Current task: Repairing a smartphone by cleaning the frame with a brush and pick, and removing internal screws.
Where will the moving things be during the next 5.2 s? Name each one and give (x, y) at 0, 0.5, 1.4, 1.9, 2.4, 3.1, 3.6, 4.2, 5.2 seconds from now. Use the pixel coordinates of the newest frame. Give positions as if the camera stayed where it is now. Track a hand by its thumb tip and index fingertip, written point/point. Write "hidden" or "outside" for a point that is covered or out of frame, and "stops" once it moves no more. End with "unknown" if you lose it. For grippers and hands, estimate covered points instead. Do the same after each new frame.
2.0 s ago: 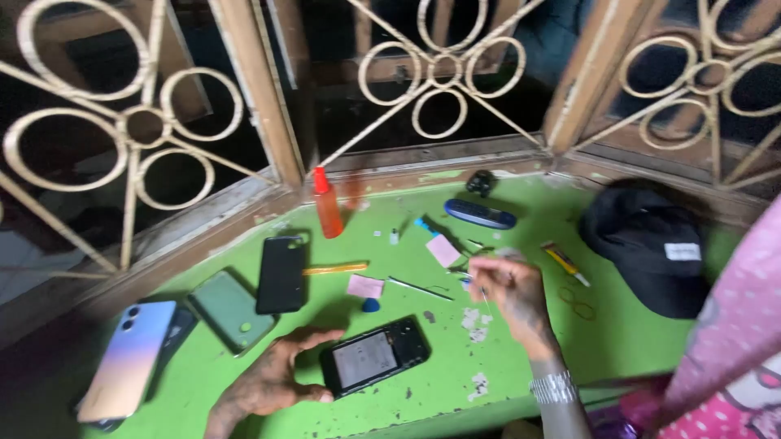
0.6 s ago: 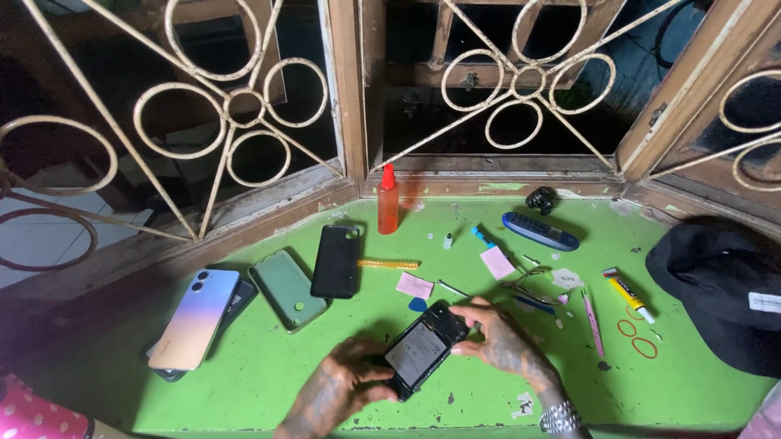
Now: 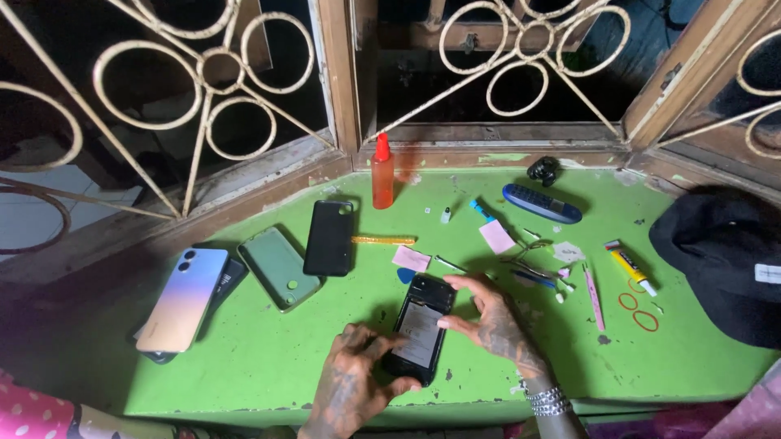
thin black-handled screwdriver: hidden hidden hidden hidden hidden (464, 329) (463, 344) stops
left hand: (418, 387)/(403, 339) (438, 388)/(403, 344) (438, 376)/(416, 336) (447, 376)/(440, 365) (452, 370)/(448, 357) (453, 372)/(450, 361) (450, 383)/(442, 363) (453, 375)/(454, 358) (448, 364)/(451, 359)
right hand: (442, 324)/(445, 279) (441, 311)/(439, 278) (442, 357)/(447, 351) (445, 353)/(450, 352) (488, 314)/(481, 293) (474, 323)/(471, 301) (467, 340)/(465, 324) (464, 340)/(462, 327) (454, 349)/(457, 337)

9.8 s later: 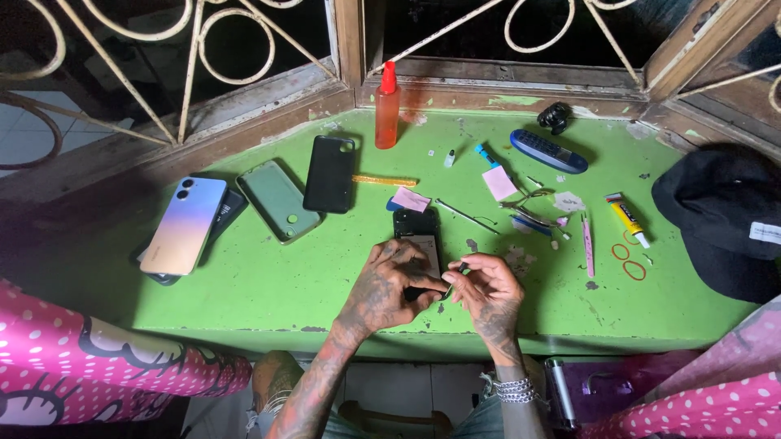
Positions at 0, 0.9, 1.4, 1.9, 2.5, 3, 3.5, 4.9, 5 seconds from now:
thin black-handled screwdriver: (455, 279) (454, 273) (458, 272) (510, 244) (529, 213) (526, 217) (532, 240) stops
blue-handled screwdriver: (486, 156) (486, 156) (486, 156) (486, 156) (486, 156) (486, 156) (490, 154) (491, 211) (484, 232)
right hand: (445, 272)/(462, 255) (454, 270)/(462, 251) (456, 267)/(465, 249) (510, 238)/(520, 223) (523, 223)/(531, 208) (524, 234)/(523, 231) (514, 160)/(507, 162) (500, 195)/(495, 200) (497, 218)/(491, 218)

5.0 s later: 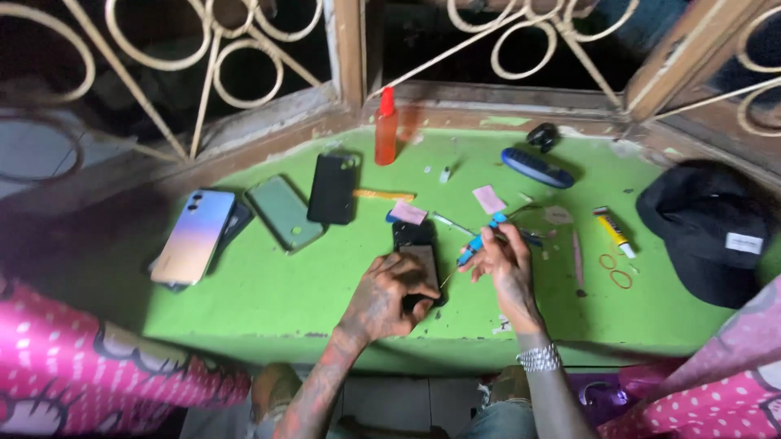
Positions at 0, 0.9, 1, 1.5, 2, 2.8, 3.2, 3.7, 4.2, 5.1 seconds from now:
blue-handled screwdriver: (476, 245) (455, 257) (453, 261) (456, 263) (454, 267) (452, 270) (451, 270) (450, 268) (442, 267) (443, 267)
left hand: (427, 305)/(433, 300) (419, 276)/(422, 268) (424, 282)/(426, 276) (434, 293)/(436, 281) (440, 297)/(439, 288) (444, 301)/(441, 294) (440, 302)/(441, 293) (417, 307)/(421, 298) (412, 308)/(418, 300) (413, 306)/(417, 303)
right hand: (488, 232)/(482, 232) (452, 262)/(448, 248) (448, 266)/(446, 253) (442, 273)/(449, 258) (444, 277)/(444, 260) (454, 279)/(441, 260) (447, 276)/(442, 259) (443, 275)/(443, 260) (444, 279)/(439, 259) (436, 281)/(436, 262)

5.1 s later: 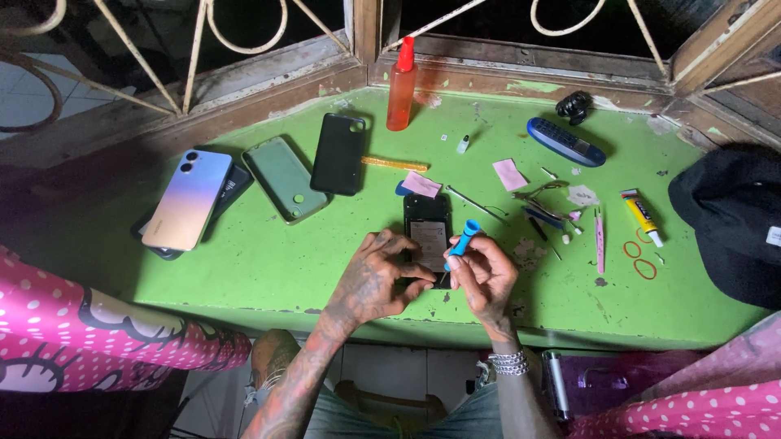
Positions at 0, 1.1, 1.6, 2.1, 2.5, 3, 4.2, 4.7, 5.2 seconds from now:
blue-handled screwdriver: (460, 245) (456, 242) (458, 241) (460, 243) (485, 236) (558, 210) (494, 239) (468, 243) (459, 247)
left hand: (424, 284)/(429, 282) (426, 285)/(427, 282) (425, 287)/(425, 282) (426, 287)/(430, 282) (426, 285)/(432, 282) (425, 288)/(432, 284) (415, 267)/(425, 257) (420, 273)/(424, 254) (421, 278)/(427, 262)
right hand: (451, 259)/(453, 239) (456, 258)/(449, 238) (457, 259)/(452, 236) (443, 260)/(454, 242) (463, 246)/(477, 229) (543, 212)/(558, 203) (482, 246)/(489, 231) (453, 253)/(461, 238) (441, 259)/(451, 241)

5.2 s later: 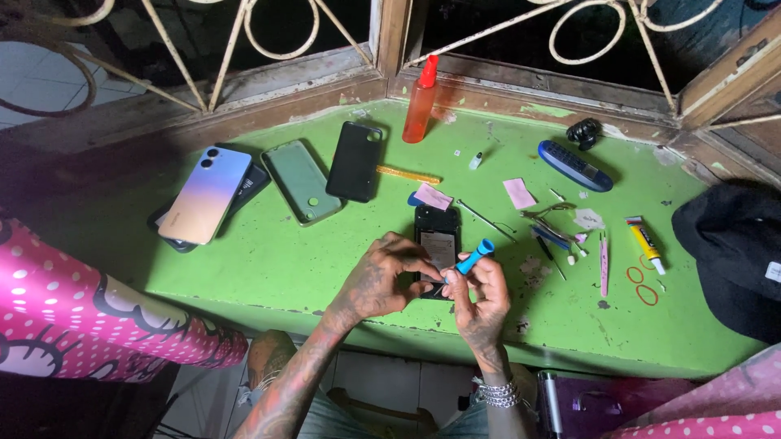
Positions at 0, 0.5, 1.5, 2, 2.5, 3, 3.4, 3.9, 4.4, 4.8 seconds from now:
right hand: (450, 272)/(461, 255) (460, 277)/(456, 257) (453, 281)/(461, 265) (451, 282)/(457, 265) (452, 283)/(457, 265) (448, 286)/(454, 268) (453, 284)/(449, 266) (449, 284)/(447, 265) (448, 288)/(453, 267) (447, 287)/(462, 273)

